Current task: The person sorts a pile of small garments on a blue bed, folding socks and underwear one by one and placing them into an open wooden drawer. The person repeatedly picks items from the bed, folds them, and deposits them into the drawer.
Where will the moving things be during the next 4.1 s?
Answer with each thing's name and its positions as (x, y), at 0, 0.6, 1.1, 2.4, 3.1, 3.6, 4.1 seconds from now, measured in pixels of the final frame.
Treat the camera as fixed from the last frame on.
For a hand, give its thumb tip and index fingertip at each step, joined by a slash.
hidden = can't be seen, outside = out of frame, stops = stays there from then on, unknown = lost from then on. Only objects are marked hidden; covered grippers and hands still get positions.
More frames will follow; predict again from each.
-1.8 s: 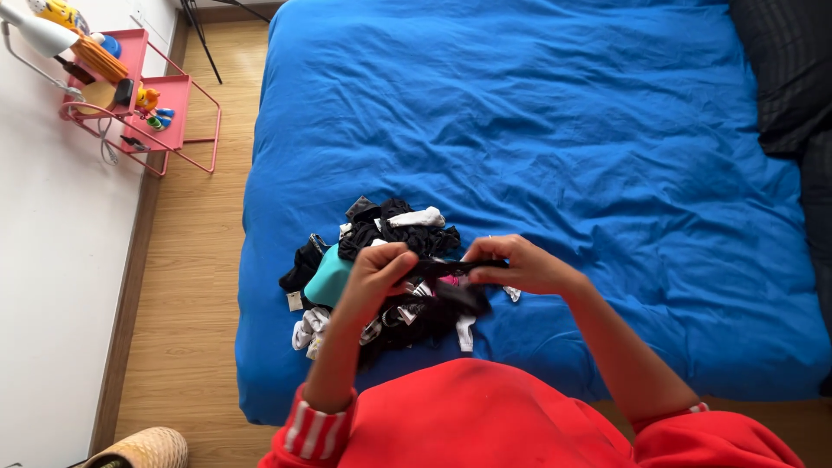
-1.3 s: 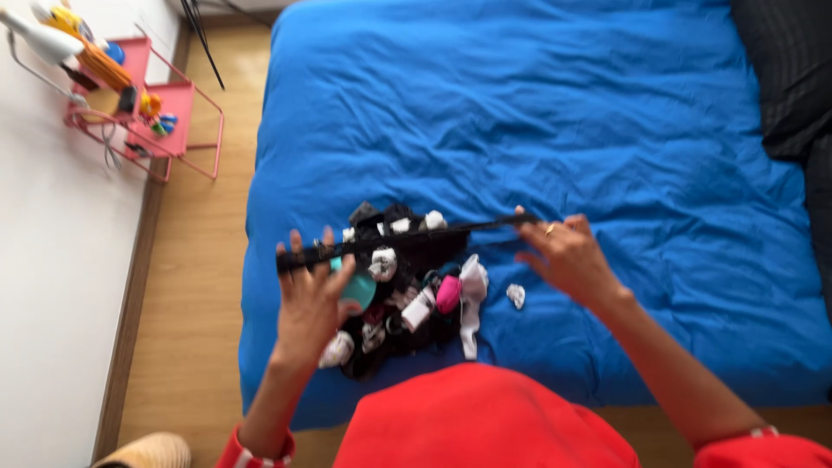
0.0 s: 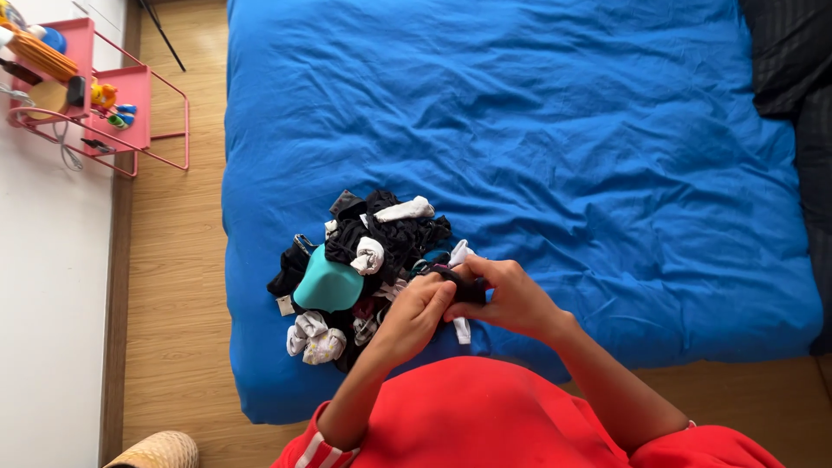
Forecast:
black underwear: (458, 286) (507, 246) (499, 268) hidden (504, 232) stops
black lace underwear with strap: hidden hidden hidden (511, 242) (515, 195) stops
left hand: (447, 281)/(454, 306) (505, 317)/(504, 296) (485, 286)/(492, 280) (452, 236)/(451, 231) (433, 227)/(427, 218) (400, 243)/(403, 243) (371, 260)/(355, 253)
right hand: (448, 307)/(460, 280) (524, 224)/(542, 214) (519, 279)/(508, 271) (503, 214)/(494, 213) (515, 202)/(511, 198) (416, 227)/(405, 203) (389, 228)/(395, 215)

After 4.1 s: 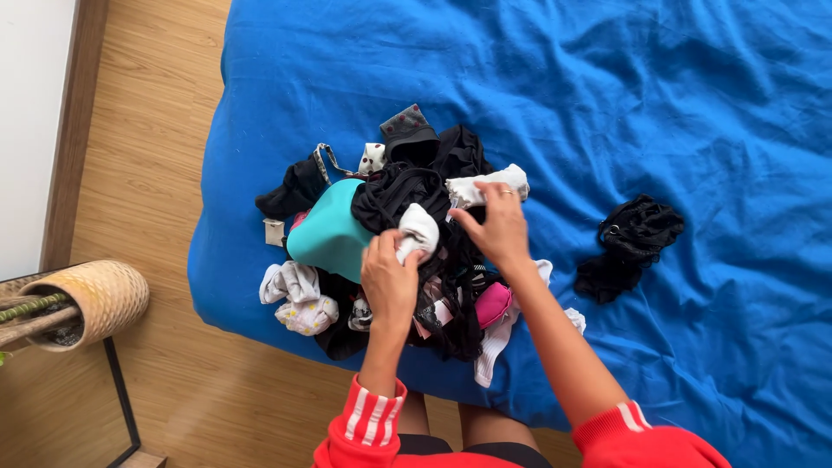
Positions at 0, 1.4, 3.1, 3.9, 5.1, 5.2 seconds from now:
white ribbed sock bundle: (417, 233) outside outside outside outside outside
long white sock: (487, 187) outside (399, 405) stops
left hand: (417, 255)/(398, 235) outside outside outside outside outside
right hand: (460, 209)/(475, 192) outside outside outside outside outside

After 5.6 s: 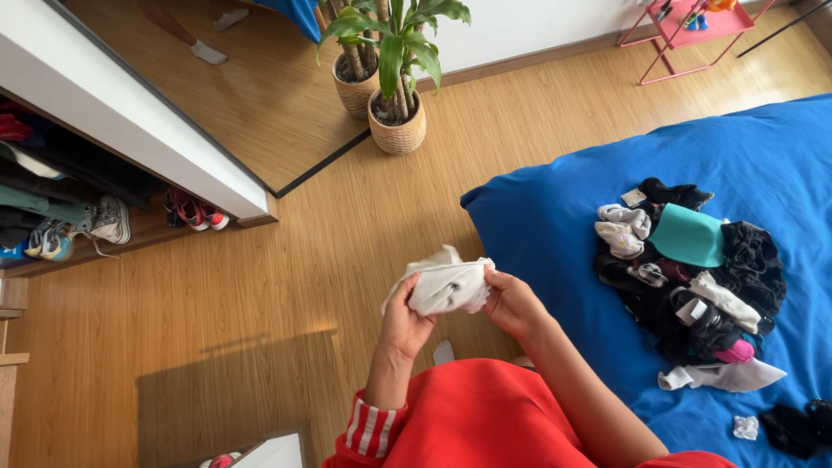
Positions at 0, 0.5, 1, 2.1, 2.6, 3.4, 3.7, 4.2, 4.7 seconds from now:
white ribbed sock bundle: (445, 286) (471, 306) (528, 309) (503, 246) outside outside outside outside hidden
left hand: (420, 272)/(424, 275) (442, 274)/(448, 279) (511, 265)/(514, 271) (495, 263)/(472, 245) (140, 461)/outside outside outside outside (272, 417)/(271, 413)
right hand: (484, 265)/(474, 267) (503, 281)/(495, 288) (557, 282)/(542, 285) (571, 233)/(527, 191) (161, 466)/(115, 424) outside outside outside (216, 452)/(240, 463)

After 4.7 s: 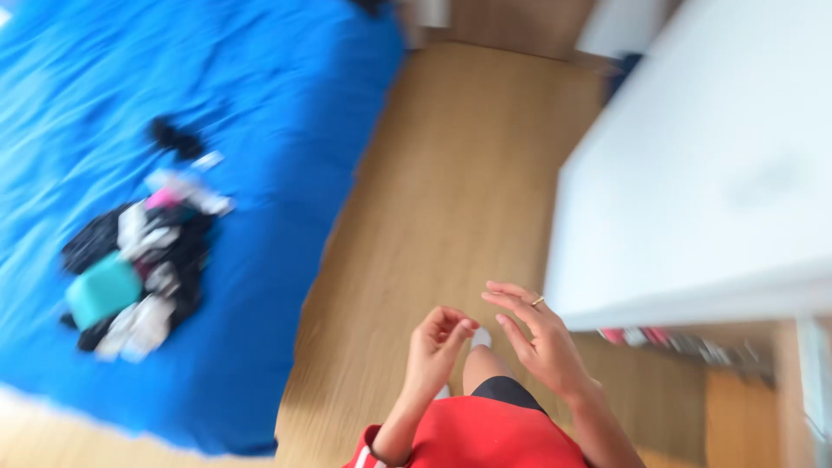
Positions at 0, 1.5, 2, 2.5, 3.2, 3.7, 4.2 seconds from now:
black underwear: (187, 146) (187, 146) (187, 146) (187, 146) (161, 153) (163, 223) (156, 223)
black lace underwear with strap: (164, 131) (164, 131) (164, 131) (164, 131) (151, 150) (139, 244) (138, 247)
long white sock: (133, 229) (133, 229) (131, 206) (121, 188) stops
pale lilac sock: (190, 191) (190, 191) (189, 193) (154, 167) (115, 175) stops
black underwear with white label: hidden (191, 233) (191, 233) (191, 233) (191, 233) (191, 233) (143, 203)
left hand: (469, 323)/(469, 326) (162, 220)/(154, 225) (117, 205)/(117, 206) (175, 171)/(165, 171) (118, 161)/(143, 153) (137, 220)/(145, 224) (132, 220)/(130, 225)
right hand: (505, 318)/(486, 298) (174, 170)/(161, 175) (180, 184)/(176, 171) (166, 141)/(153, 123) (161, 136)/(148, 134) (154, 202)/(133, 205) (115, 174)/(97, 180)

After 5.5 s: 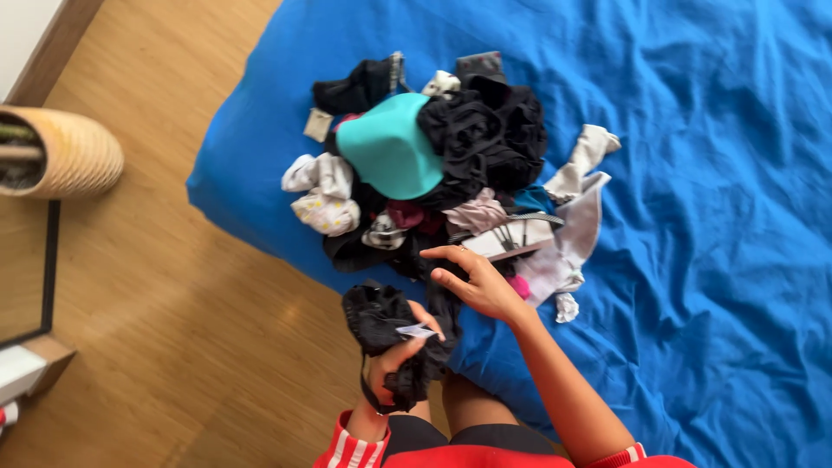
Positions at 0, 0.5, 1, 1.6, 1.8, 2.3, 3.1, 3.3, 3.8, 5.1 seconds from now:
black underwear: (408, 371) (362, 371) hidden hidden hidden hidden hidden hidden hidden hidden
black lace underwear with strap: (377, 316) (330, 317) (306, 332) (319, 347) (288, 327) (332, 287) (323, 282) (365, 271) (328, 288) (247, 299)
black underwear with white label: (435, 328) (399, 310) (374, 362) (370, 401) (334, 382) (375, 346) (381, 336) hidden hidden hidden
pale pink underwear: (476, 212) (484, 203) (542, 229) (376, 341) (374, 296) (408, 242) (389, 223) (401, 198) (389, 231) (296, 206)
black strappy underwear: (463, 134) (463, 134) (463, 134) (463, 134) (463, 134) (463, 134) (575, 147) (445, 245) (406, 298) (349, 257)
left hand: (422, 338)/(427, 325) (368, 336)/(375, 327) (355, 383)/(371, 356) (375, 378)/(385, 349) (339, 352)/(337, 324) (381, 300)/(380, 276) (384, 297)/(379, 271) (417, 295)/(396, 265) (389, 289)/(368, 262) (331, 278)/(282, 241)
right hand: (436, 272)/(421, 253) (489, 212)/(493, 204) (610, 230)/(603, 215) (385, 390)/(359, 365) (429, 178)/(453, 143) (548, 212)/(552, 216) (577, 190)/(575, 177) (464, 326)/(478, 316) (516, 199)/(519, 195) (532, 232)/(537, 233)

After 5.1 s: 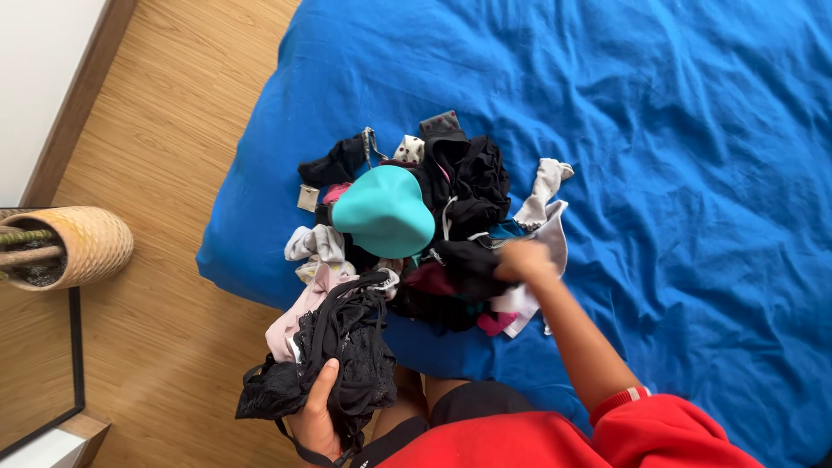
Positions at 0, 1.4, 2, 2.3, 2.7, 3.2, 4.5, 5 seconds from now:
black lace underwear with strap: (274, 390) (277, 427) (261, 435) (272, 436) (273, 451) (311, 419) (317, 418) (280, 455)
pale pink underwear: (302, 315) (284, 375) (275, 364) (283, 367) (284, 382) (321, 358) (329, 358) (285, 398)
black strappy underwear: (348, 341) (315, 377) (301, 383) (306, 377) (308, 392) hidden hidden hidden
black underwear with pink band: (471, 264) (346, 379) (344, 375) (350, 381) (349, 395) (417, 358) hidden (378, 444)
teal lace underwear: hidden hidden hidden (412, 248) (472, 236) (381, 340) (368, 366) (322, 366)
bright turquoise lace underwear: hidden (474, 310) (474, 310) (474, 310) (474, 310) (474, 310) (418, 345) (363, 380)
maroon underwear: (429, 278) (429, 278) (516, 251) (506, 254) stops
left hand: (337, 361)/(294, 334) (337, 394)/(313, 373) (324, 402)/(294, 385) (332, 405)/(303, 390) (336, 417)/(308, 397) (358, 403)/(342, 383) (373, 404)/(352, 383) (349, 423)/(312, 402)
right hand: (506, 268)/(512, 267) (373, 389)/(372, 380) (499, 273)/(499, 258) (407, 266)/(414, 246) (516, 226)/(520, 221) (387, 417)/(372, 420) (421, 449)/(401, 448) (427, 271)/(421, 258)

